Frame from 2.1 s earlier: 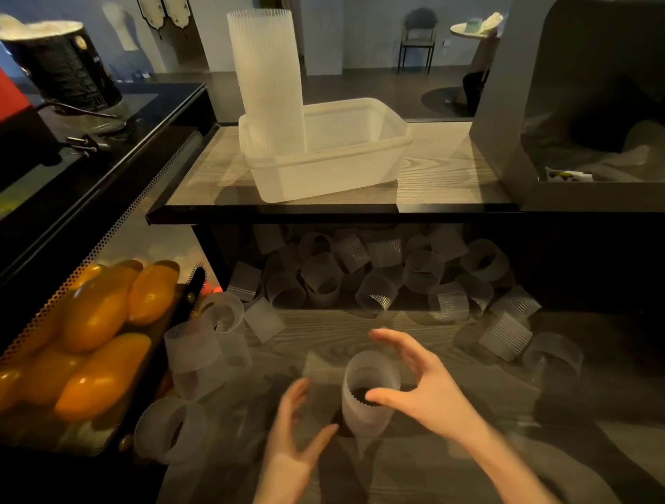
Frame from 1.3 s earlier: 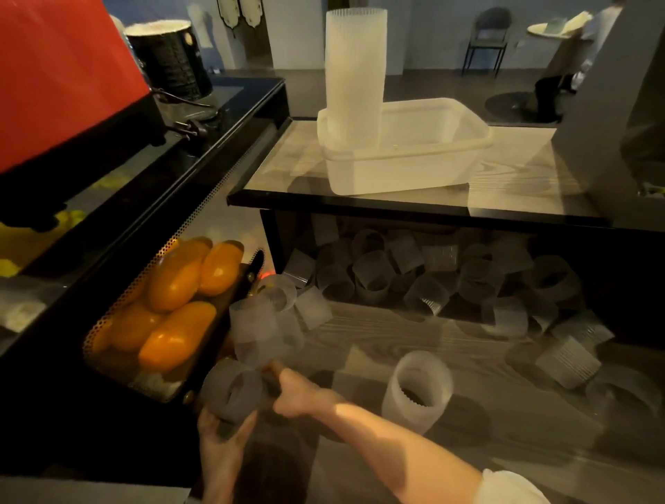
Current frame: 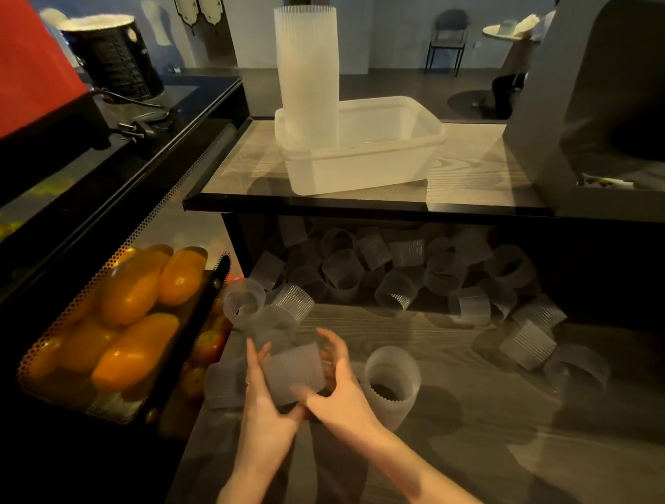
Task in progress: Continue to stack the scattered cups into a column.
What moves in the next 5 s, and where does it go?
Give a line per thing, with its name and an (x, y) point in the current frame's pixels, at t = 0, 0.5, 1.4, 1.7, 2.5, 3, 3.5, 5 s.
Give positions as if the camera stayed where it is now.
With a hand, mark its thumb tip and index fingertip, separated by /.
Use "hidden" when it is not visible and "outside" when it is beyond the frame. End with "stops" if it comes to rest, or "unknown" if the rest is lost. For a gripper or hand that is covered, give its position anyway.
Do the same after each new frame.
translucent ribbed plastic cup: (294, 373) (328, 341) (351, 320) (393, 347) (391, 377) (402, 372) hidden hidden
translucent ribbed plastic cup: hidden hidden hidden (298, 387) (298, 387) (298, 387) (298, 387) (313, 393)
left hand: (313, 400)/(248, 335) (352, 410)/(289, 308) (378, 344)/(333, 290) (414, 376)/(378, 308) (404, 407)/(376, 357) (426, 404)/(383, 346) (306, 415)/(263, 365) (321, 424)/(296, 381)
right hand: (291, 388)/(314, 328) (329, 383)/(349, 318) (364, 364)/(401, 279) (401, 381)/(410, 312) (382, 400)/(398, 350) (391, 397)/(424, 342) (317, 417)/(318, 364) (318, 419)/(329, 384)

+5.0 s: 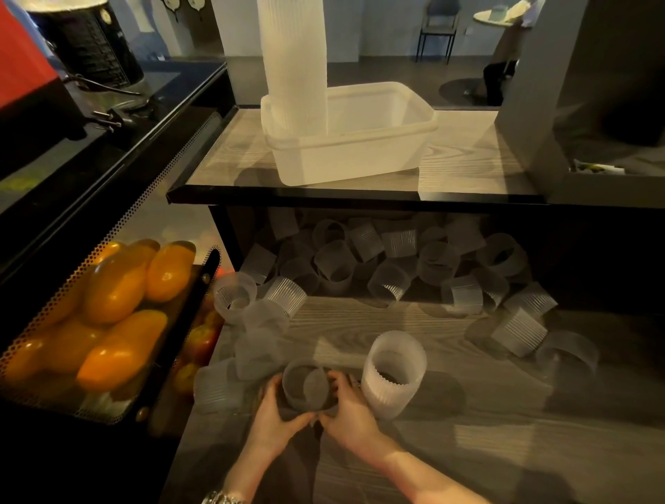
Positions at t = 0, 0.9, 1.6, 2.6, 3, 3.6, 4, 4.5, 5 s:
translucent ribbed plastic cup: (306, 387) (369, 342) (401, 360) hidden hidden hidden hidden hidden hidden
translucent ribbed plastic cup: (259, 354) (259, 354) (259, 354) (259, 354) (261, 356) (296, 369) (298, 376) (263, 354) (372, 346)
left hand: (315, 417)/(289, 374) (386, 372)/(359, 308) (413, 387)/(389, 331) (268, 382)/(241, 348) (267, 375)/(245, 347) (295, 390)/(272, 357) (305, 394)/(285, 359) (279, 376)/(245, 335) (387, 380)/(358, 322)
right hand: (313, 412)/(323, 376) (348, 378)/(386, 305) (380, 390)/(411, 329) (288, 398)/(260, 368) (289, 378)/(296, 342) (295, 392)/(313, 355) (297, 395)/(308, 350) (266, 380)/(278, 316) (359, 384)/(383, 312)

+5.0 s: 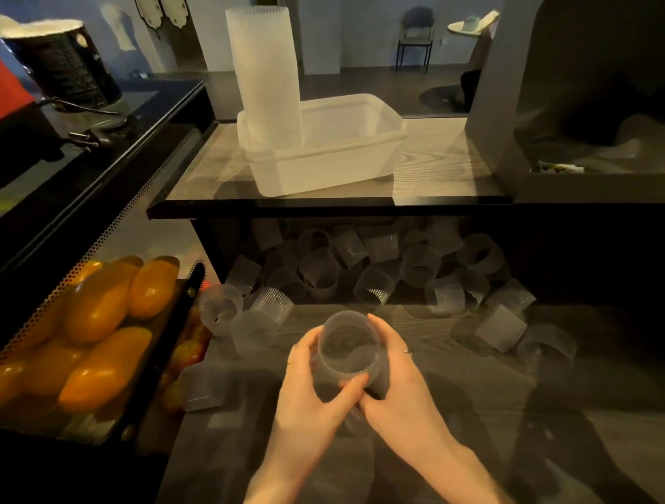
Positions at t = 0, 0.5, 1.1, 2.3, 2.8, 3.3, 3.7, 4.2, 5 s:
translucent ribbed plastic cup: (350, 348) (381, 362) (381, 376) hidden hidden hidden hidden hidden hidden
translucent ribbed plastic cup: (205, 386) (205, 386) (205, 386) (199, 387) (204, 384) (269, 385) (253, 363) (324, 332) (381, 368)
left hand: (369, 381)/(338, 326) (402, 394)/(370, 337) (398, 412)/(369, 357) (209, 406)/(179, 373) (200, 385)/(204, 391) (274, 405)/(255, 381) (268, 384)/(233, 345) (352, 366)/(311, 311) (399, 417)/(360, 360)
right hand: (342, 387)/(362, 314) (368, 402)/(400, 329) (371, 413)/(393, 351) (234, 414)/(253, 374) (220, 390)/(207, 355) (273, 407)/(284, 361) (259, 388)/(271, 333) (326, 377)/(349, 308) (376, 420)/(396, 362)

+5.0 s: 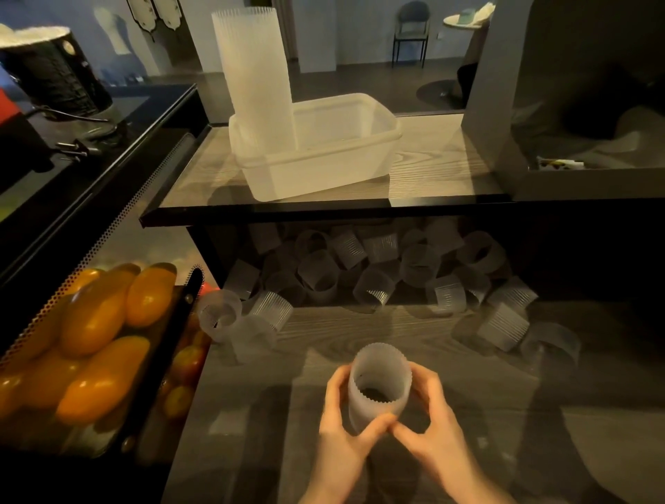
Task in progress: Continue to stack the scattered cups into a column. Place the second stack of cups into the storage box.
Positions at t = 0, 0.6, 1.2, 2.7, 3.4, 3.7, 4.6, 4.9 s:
stack of translucent ribbed cups: (378, 388) (376, 346) outside (318, 81) stops
translucent ribbed plastic cup: (253, 338) (253, 338) (253, 338) (253, 338) (257, 334) (299, 349) (361, 387) (361, 390)
left hand: (400, 423)/(360, 365) (380, 401)/(350, 352) outside (280, 244)/(271, 220) (243, 337)/(240, 334) (298, 367)/(278, 354) (351, 411)/(334, 372) (273, 332)/(248, 319)
right hand: (377, 426)/(396, 367) (375, 404)/(393, 344) outside (326, 212)/(332, 192) (271, 332)/(275, 330) (311, 368)/(322, 343) (363, 415)/(378, 367) (331, 342)/(341, 317)

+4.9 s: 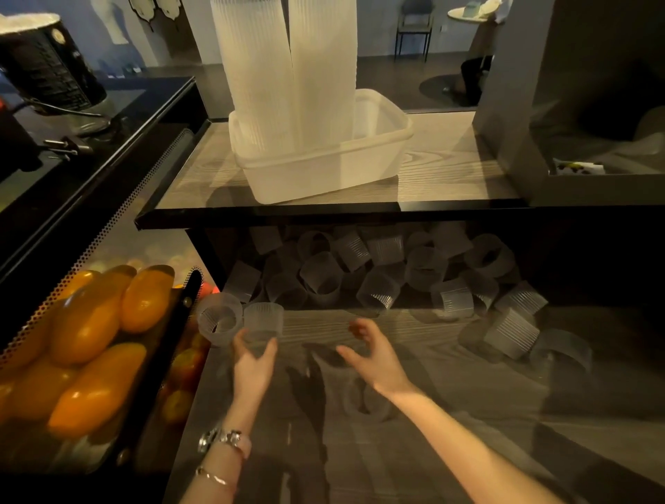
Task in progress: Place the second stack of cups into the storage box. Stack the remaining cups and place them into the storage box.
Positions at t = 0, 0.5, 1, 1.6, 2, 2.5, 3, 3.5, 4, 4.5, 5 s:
translucent ribbed plastic cup: (263, 323) (276, 318) (340, 366) (364, 387) (375, 398) (369, 378) (369, 380) (369, 380) (369, 380) (369, 380) hidden
translucent ribbed plastic cup: (377, 290) (377, 290) (377, 290) (377, 290) (377, 290) (377, 290) (377, 290) (376, 310) (373, 333) (373, 364) (369, 378)
left hand: (274, 338)/(248, 324) (277, 332)/(265, 312) (339, 390)/(320, 342) (368, 416)/(343, 371) (375, 427)/(354, 382) (373, 403)/(347, 358) (350, 321)/(349, 289) (364, 326)/(363, 291) (372, 355)/(362, 303) (377, 389)/(364, 337) (374, 404)/(360, 362)
right hand: (334, 350)/(345, 323) (285, 345)/(294, 312) (336, 385)/(349, 330) (362, 413)/(371, 362) (371, 427)/(383, 381) (372, 370)/(387, 346) (380, 311)/(400, 301) (375, 334)/(389, 294) (371, 359)/(380, 308) (381, 385)/(381, 333) (369, 398)/(372, 352)

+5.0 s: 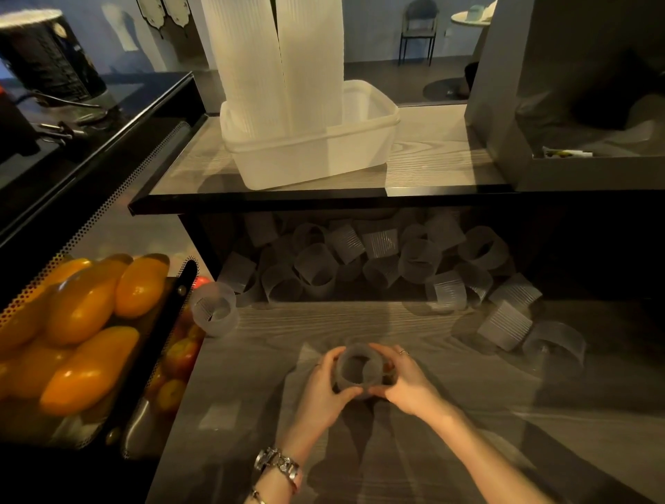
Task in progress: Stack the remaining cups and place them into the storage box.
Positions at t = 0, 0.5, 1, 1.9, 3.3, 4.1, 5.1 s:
translucent ribbed plastic cup: (315, 264) (315, 264) (315, 264) (353, 320) (360, 375) stops
translucent ribbed plastic cup: (318, 282) (318, 282) (318, 282) (318, 282) (318, 282) (322, 276) (356, 310)
left hand: (364, 391)/(351, 351) (353, 375)/(330, 331) (318, 299)/(298, 274) (352, 341)/(336, 303) (328, 336)/(316, 321) (320, 300)/(297, 285) (330, 342)/(331, 306)
right hand: (359, 386)/(363, 342) (353, 363)/(364, 324) (341, 283)/(342, 279) (351, 342)/(362, 297) (359, 339)/(365, 314) (336, 296)/(336, 289) (377, 315)/(366, 307)

